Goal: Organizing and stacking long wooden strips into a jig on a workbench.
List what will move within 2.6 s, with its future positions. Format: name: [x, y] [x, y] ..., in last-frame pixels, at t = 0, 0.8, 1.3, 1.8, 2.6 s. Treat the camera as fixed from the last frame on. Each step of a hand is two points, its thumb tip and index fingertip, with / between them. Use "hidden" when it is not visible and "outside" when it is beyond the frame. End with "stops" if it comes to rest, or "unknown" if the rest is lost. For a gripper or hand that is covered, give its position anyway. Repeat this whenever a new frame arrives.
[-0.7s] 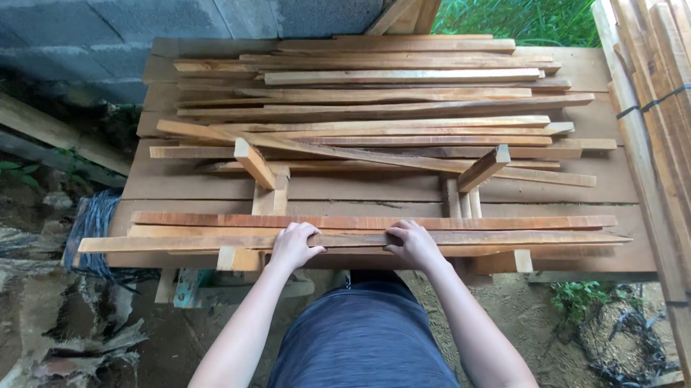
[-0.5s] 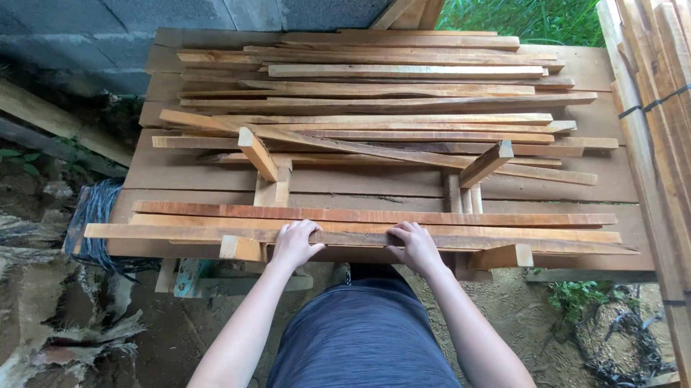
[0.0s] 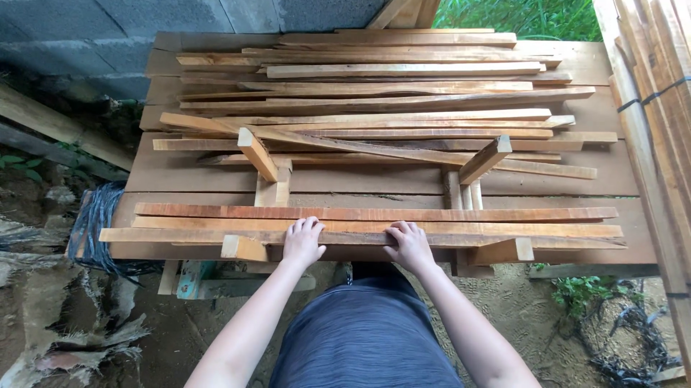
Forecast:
left hand: [324, 249]/[321, 228] [342, 251]/[335, 213] [345, 255]/[336, 213] stops

